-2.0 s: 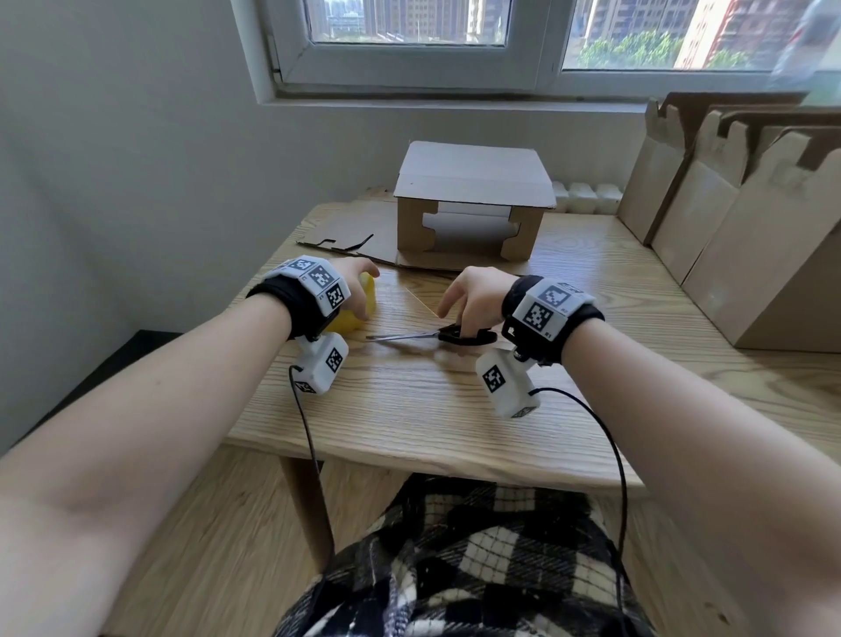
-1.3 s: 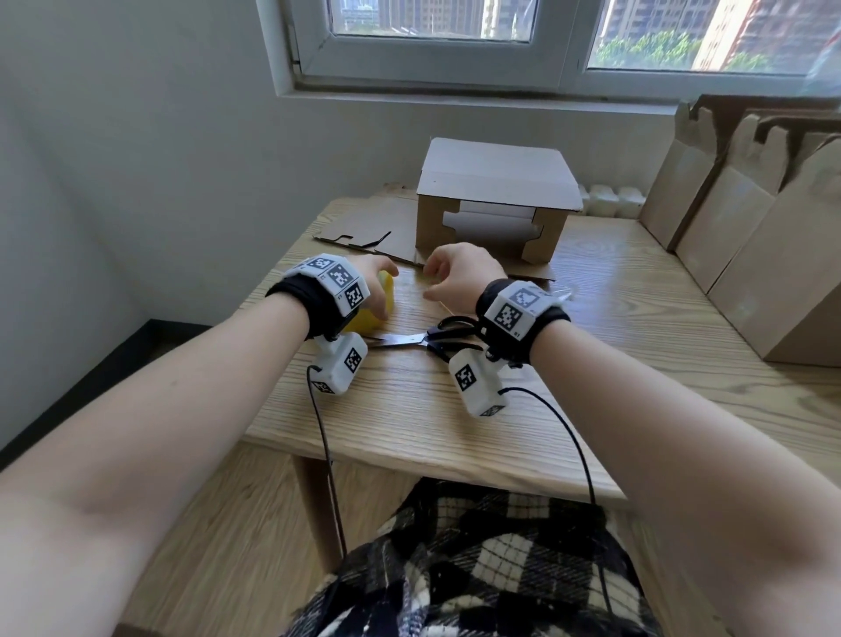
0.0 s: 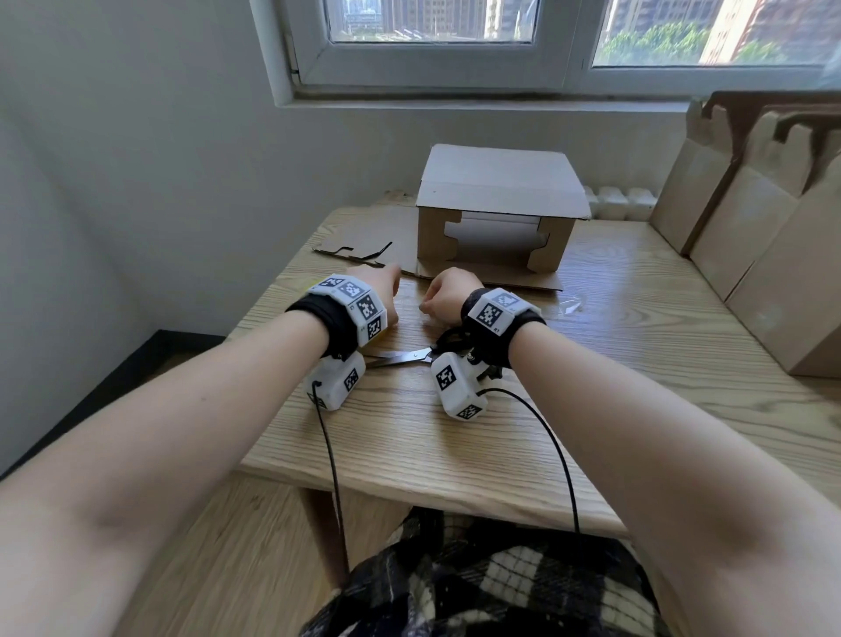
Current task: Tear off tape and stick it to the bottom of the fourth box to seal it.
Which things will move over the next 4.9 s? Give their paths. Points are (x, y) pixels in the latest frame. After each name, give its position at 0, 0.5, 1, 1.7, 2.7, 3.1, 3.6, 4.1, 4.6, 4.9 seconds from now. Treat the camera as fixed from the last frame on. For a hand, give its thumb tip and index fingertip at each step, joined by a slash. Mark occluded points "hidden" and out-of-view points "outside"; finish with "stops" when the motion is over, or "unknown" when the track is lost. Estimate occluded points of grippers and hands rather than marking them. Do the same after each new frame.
yellow tape roll: (373, 317) (375, 298) (349, 301) (349, 294) stops
strip of clear tape: hidden hidden (450, 286) (457, 281) (444, 287) (448, 284) (453, 296) (445, 297) (494, 287) (540, 277)
left hand: (390, 315)/(389, 292) (396, 323)/(402, 299) (370, 314)/(366, 287) (453, 275)/(443, 274) (428, 274)/(422, 287) (435, 276)/(436, 287) (432, 289)/(419, 292) (425, 278)/(413, 287) (497, 238)/(476, 263) (552, 202)/(529, 228)
right hand: (421, 305)/(427, 306) (420, 307)/(433, 305) (458, 290)/(463, 294) (456, 280)/(452, 287) (457, 314)/(438, 269) (458, 286)/(445, 265) (488, 322)/(467, 301) (481, 319)/(465, 298) (535, 305)/(515, 275) (586, 304)/(591, 285)

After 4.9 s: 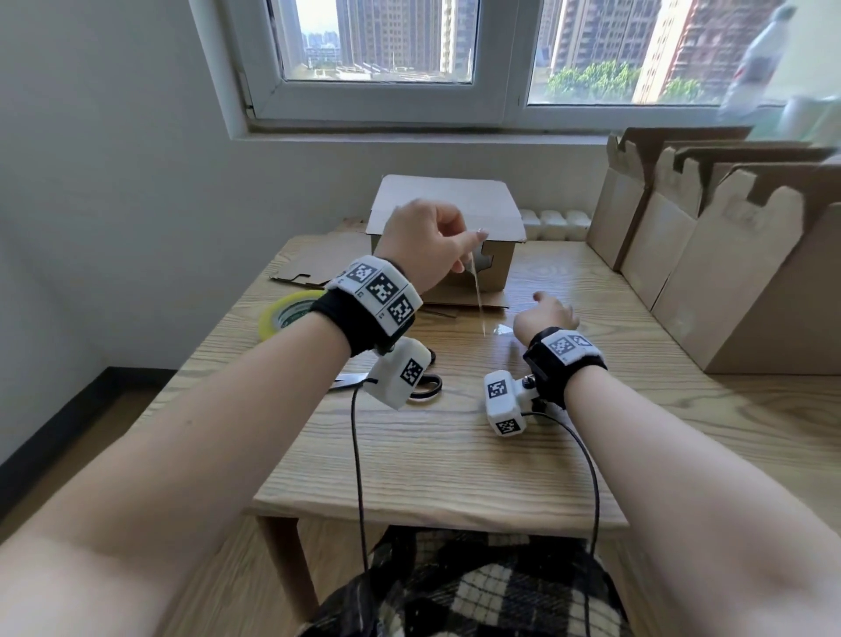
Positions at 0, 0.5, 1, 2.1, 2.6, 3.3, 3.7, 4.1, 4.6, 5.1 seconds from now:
brown cardboard box: (447, 238) (447, 238) (447, 238) (447, 235) (499, 190) (572, 197) (578, 221) (570, 218) (569, 215) (551, 220)
strip of clear tape: (478, 296) (507, 277) (422, 170) (436, 255) (413, 90) (467, 85) (499, 82) (551, 20) (516, 149) (481, 140)
left hand: (484, 228)/(465, 252) (519, 208)/(497, 234) (408, 145)/(389, 156) (412, 209)/(401, 189) (418, 89)/(381, 24) (531, 40)/outside (534, 66)/outside outside (553, 130)/(501, 34) (507, 165)/(470, 84)
right hand: (530, 319)/(534, 300) (530, 310)/(526, 315) (593, 232)/(607, 216) (498, 239)/(500, 229) (563, 136)/(590, 113) (674, 95)/(693, 113) (662, 91)/(702, 102) (632, 110)/(667, 121) (565, 163)/(622, 175) (599, 166)/(611, 162)

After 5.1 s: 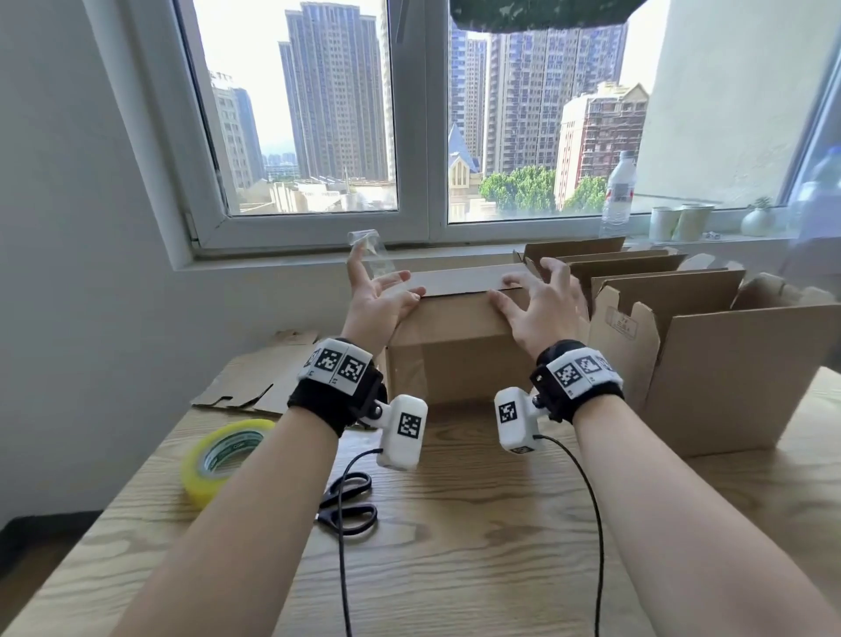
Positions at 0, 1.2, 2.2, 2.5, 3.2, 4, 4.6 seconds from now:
brown cardboard box: (463, 339) (474, 373) (464, 376) stops
strip of clear tape: (388, 282) (396, 299) (430, 258) (428, 262) (445, 254) (452, 261) (461, 262)
left hand: (412, 301)/(373, 240) (404, 276)/(375, 251) (430, 235)/(401, 187) (420, 241)/(376, 207) (383, 250)/(375, 256) (405, 266)/(380, 252) (372, 242)/(396, 261)
right hand: (493, 293)/(505, 287) (533, 290)/(526, 298) (454, 286)/(454, 320) (442, 321)/(446, 322) (525, 263)/(528, 257) (535, 279)/(538, 262) (556, 267)/(541, 259)

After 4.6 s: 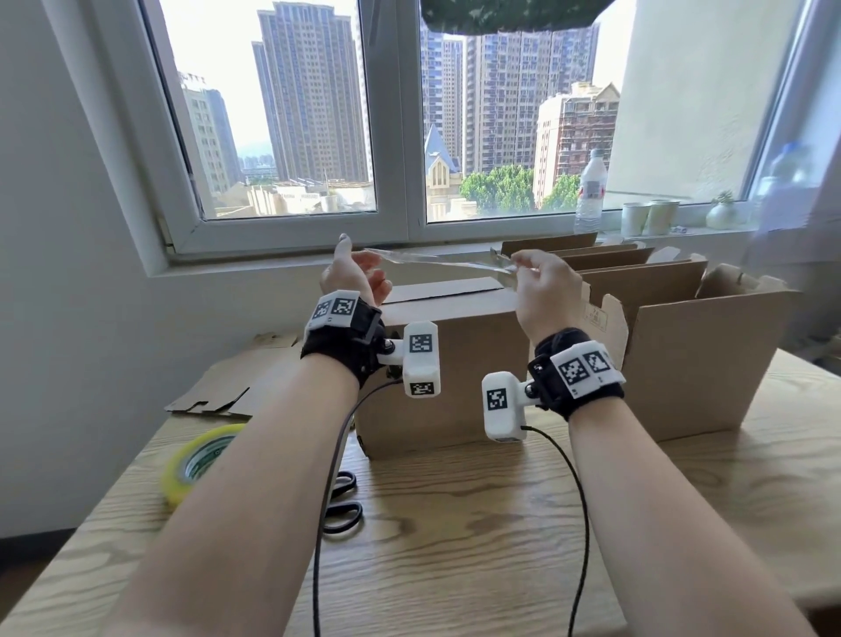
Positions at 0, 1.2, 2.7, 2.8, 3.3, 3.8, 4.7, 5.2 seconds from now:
brown cardboard box: (444, 368) (422, 366) (419, 366) (420, 366) (419, 366) (418, 364) (409, 355) (409, 356)
strip of clear tape: (436, 260) (395, 273) (388, 278) (387, 279) (388, 280) (378, 282) (392, 297) (382, 282)
left hand: (348, 242)/(372, 261) (322, 248)/(330, 269) (295, 299)/(317, 291) (287, 302)/(315, 291) (313, 299)/(300, 281) (297, 294)/(290, 283) (315, 298)/(299, 276) (306, 272)/(304, 265)
right hand: (528, 263)/(514, 255) (469, 268)/(470, 258) (471, 283)/(466, 274) (471, 283)/(466, 275) (467, 282)/(468, 278) (461, 278)/(469, 282) (471, 294)/(471, 293) (469, 297)/(474, 294)

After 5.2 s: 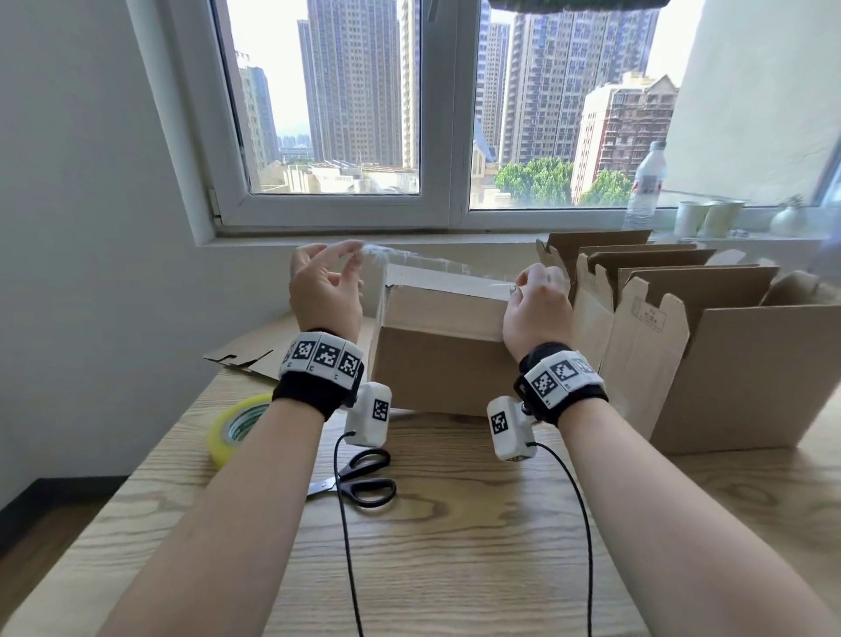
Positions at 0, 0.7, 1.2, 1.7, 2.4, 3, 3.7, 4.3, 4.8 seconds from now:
brown cardboard box: (453, 341) (451, 341) (449, 339) (449, 337) (449, 330) (454, 329) (466, 349) (501, 373) (515, 379)
strip of clear tape: (432, 264) (448, 283) (445, 282) (444, 284) (450, 280) (455, 279) (467, 285) (512, 315) (521, 320)
left hand: (360, 249)/(358, 241) (370, 276)/(351, 249) (368, 258)/(357, 240) (363, 273)/(361, 254) (379, 277)/(377, 264) (394, 287)/(404, 272) (396, 290)/(424, 274) (461, 321)/(461, 306) (458, 327)/(463, 315)
right hand: (519, 286)/(524, 284) (526, 291)/(525, 287) (525, 286)/(521, 287) (521, 289)/(516, 287) (519, 289)/(515, 291) (525, 285)/(521, 285) (541, 289)/(536, 281) (598, 310)/(587, 282) (596, 320)/(589, 302)

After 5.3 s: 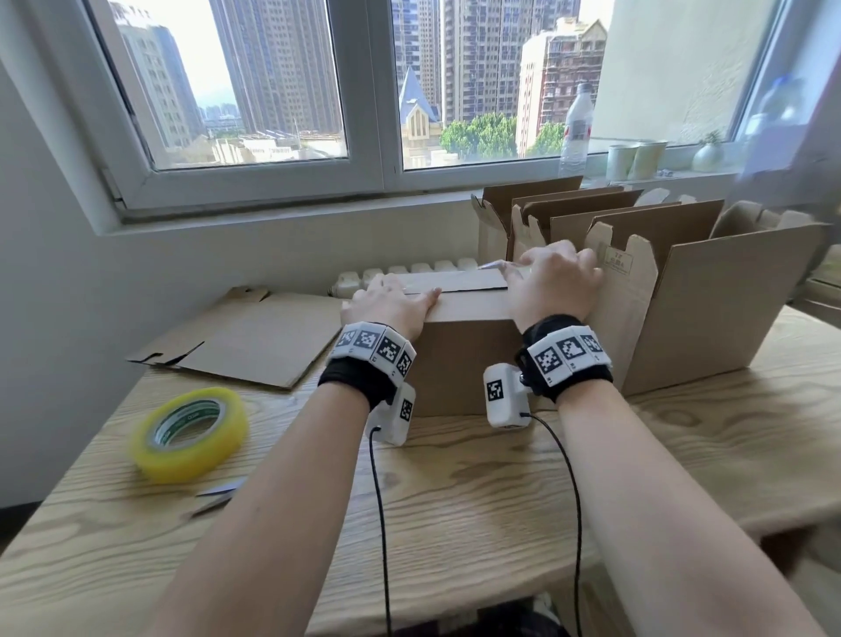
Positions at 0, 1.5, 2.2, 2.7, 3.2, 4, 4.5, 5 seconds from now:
strip of clear tape: (457, 280) (478, 280) (477, 283) (472, 287) (474, 289) (479, 287) (475, 293) (466, 289)
left hand: (433, 285)/(393, 287) (434, 286)/(391, 279) (439, 299)/(389, 275) (458, 302)/(386, 274) (491, 304)/(429, 280) (538, 335)/(481, 272) (539, 337)/(485, 272) (552, 348)/(519, 268)
right hand: (507, 260)/(524, 260) (555, 260)/(558, 264) (562, 270)/(563, 271) (562, 269)/(562, 272) (562, 283)/(561, 282) (560, 264)/(560, 270) (563, 279)/(563, 288) (546, 295)/(549, 314)

